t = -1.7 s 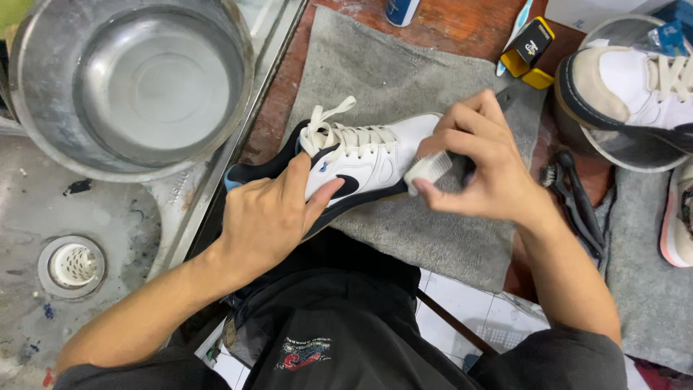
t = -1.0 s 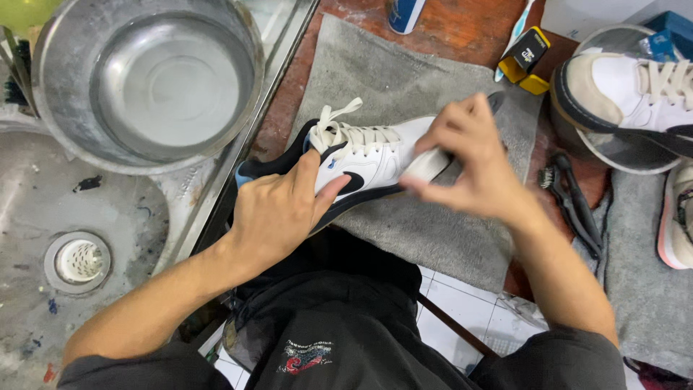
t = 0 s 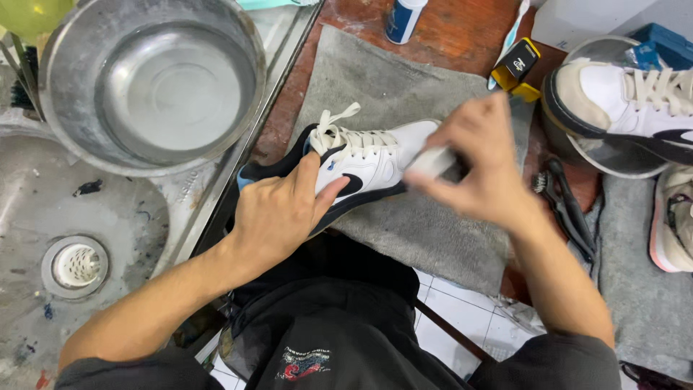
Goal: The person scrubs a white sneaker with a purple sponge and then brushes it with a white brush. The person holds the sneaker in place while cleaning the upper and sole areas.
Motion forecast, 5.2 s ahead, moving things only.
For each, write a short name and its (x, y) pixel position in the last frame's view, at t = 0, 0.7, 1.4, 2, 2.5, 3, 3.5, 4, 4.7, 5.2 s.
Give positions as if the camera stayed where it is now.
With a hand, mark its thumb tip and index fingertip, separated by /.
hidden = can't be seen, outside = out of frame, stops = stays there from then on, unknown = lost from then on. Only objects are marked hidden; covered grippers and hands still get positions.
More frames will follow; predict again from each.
white brush with black handle: (435, 163) (457, 139) (470, 124) (452, 133) (472, 116) (434, 161) (465, 121) (476, 113) (469, 124) (448, 144)
right hand: (412, 175)/(434, 150) (427, 154)/(452, 135) (431, 144)/(459, 128) (425, 149)/(446, 132) (437, 134)/(464, 120) (418, 169)/(438, 147) (439, 134)/(460, 124) (443, 130)/(469, 117) (436, 140)/(462, 123) (426, 154)/(450, 136)

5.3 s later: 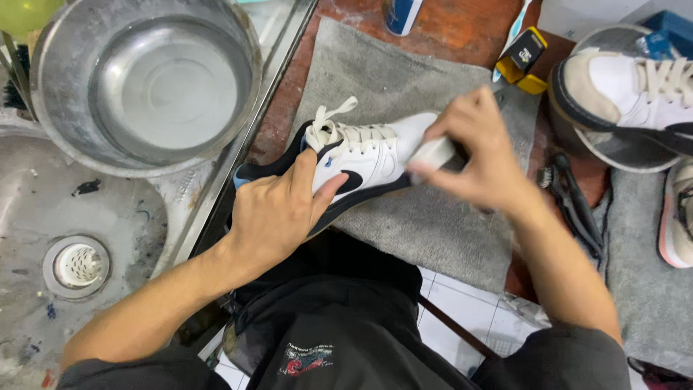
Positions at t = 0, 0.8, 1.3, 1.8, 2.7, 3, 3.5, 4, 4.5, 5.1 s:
white brush with black handle: (435, 154) (460, 126) (472, 116) (446, 150) (463, 124) (442, 144) (477, 113) (435, 163) (464, 122) (430, 167)
right hand: (411, 170)/(433, 147) (431, 140)/(454, 126) (437, 134)/(464, 122) (427, 156)/(447, 139) (434, 135)/(459, 119) (418, 163)/(438, 142) (440, 131)/(468, 120) (414, 171)/(435, 150) (437, 134)/(460, 121) (412, 177)/(432, 153)

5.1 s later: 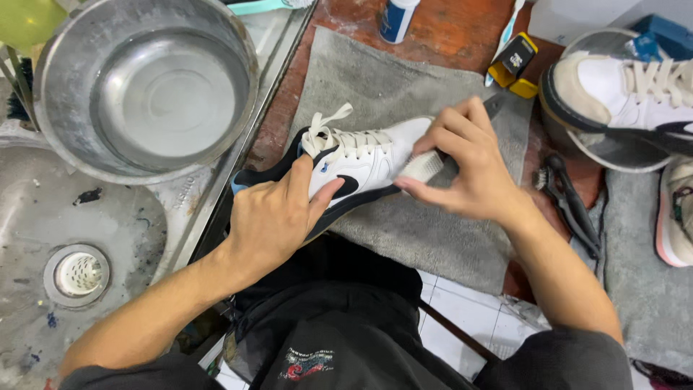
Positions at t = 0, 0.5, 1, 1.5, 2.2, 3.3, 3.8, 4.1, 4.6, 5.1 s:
white brush with black handle: (423, 168) (450, 132) (466, 115) (429, 161) (432, 157) (436, 146) (465, 120) (460, 123) (421, 168) (452, 126)
right hand: (406, 178)/(425, 154) (424, 145)/(447, 129) (433, 132)/(460, 120) (413, 165)/(433, 146) (408, 161)/(431, 145) (406, 158)/(425, 144) (429, 134)/(452, 124) (428, 132)/(449, 125) (402, 169)/(421, 155) (429, 132)/(444, 127)

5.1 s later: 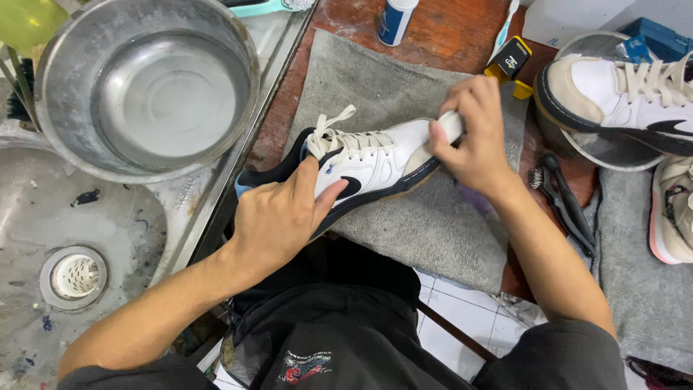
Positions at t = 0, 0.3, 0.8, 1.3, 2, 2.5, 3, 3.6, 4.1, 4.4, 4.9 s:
white brush with black handle: (450, 127) (446, 130) (440, 147) (441, 137) (436, 142) (449, 128) (424, 160) (439, 143) (423, 160) (421, 164) (447, 129)
left hand: (347, 191)/(309, 174) (346, 189)/(308, 173) (346, 190)/(307, 174) (335, 185)/(307, 167) stops
right hand: (428, 132)/(442, 127) (426, 135)/(440, 131) (418, 149)/(437, 141) (413, 145)/(434, 134) (409, 150)/(427, 142) (421, 137)/(441, 129) (395, 167)/(415, 155) (412, 148)/(434, 139) (397, 164)/(417, 153) (402, 165)/(424, 152) (418, 135)/(439, 128)

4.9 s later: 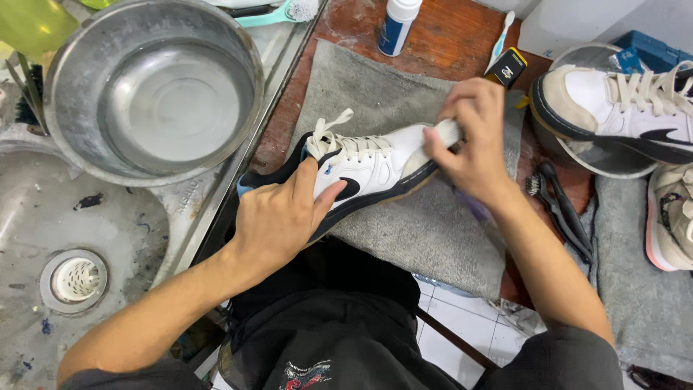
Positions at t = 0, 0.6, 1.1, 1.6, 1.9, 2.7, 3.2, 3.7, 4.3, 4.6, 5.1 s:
white brush with black handle: (446, 133) (427, 156) (442, 113) (431, 116) (431, 116) (431, 116) (469, 86) (450, 146) (453, 162) (459, 160) (459, 152)
wooden brush with dark bristles: (487, 155) (487, 155) (487, 144) (487, 134) (431, 165) (483, 131) (513, 111) stops
left hand: (336, 187)/(307, 172) (337, 186)/(307, 170) (337, 189)/(307, 171) (341, 189)/(308, 172) (349, 196)/(311, 177) (351, 202)/(329, 185) (350, 214)/(326, 208) stops
right hand: (418, 139)/(438, 132) (402, 158)/(421, 150) (431, 121)/(438, 111) (479, 157)/(491, 127) (441, 179)/(434, 146) (454, 148)/(456, 118) (468, 106)/(470, 85) (449, 162)/(446, 133) (455, 174)/(451, 144) (458, 171)/(449, 147) (458, 167)/(448, 145)

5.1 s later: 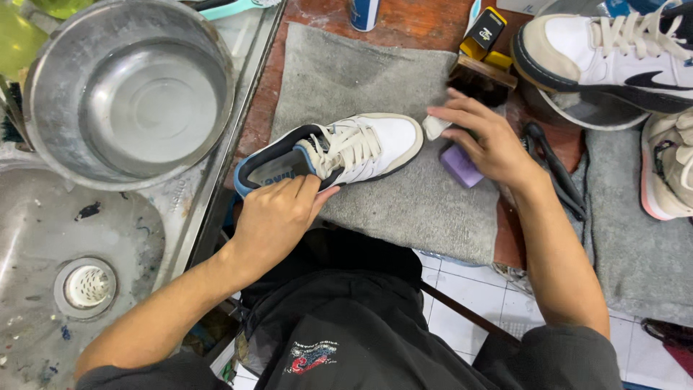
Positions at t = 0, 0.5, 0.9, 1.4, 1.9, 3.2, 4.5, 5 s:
white brush with black handle: (437, 126) (435, 130) (429, 135) (442, 131) (435, 137) (428, 140) (431, 134) (440, 124)

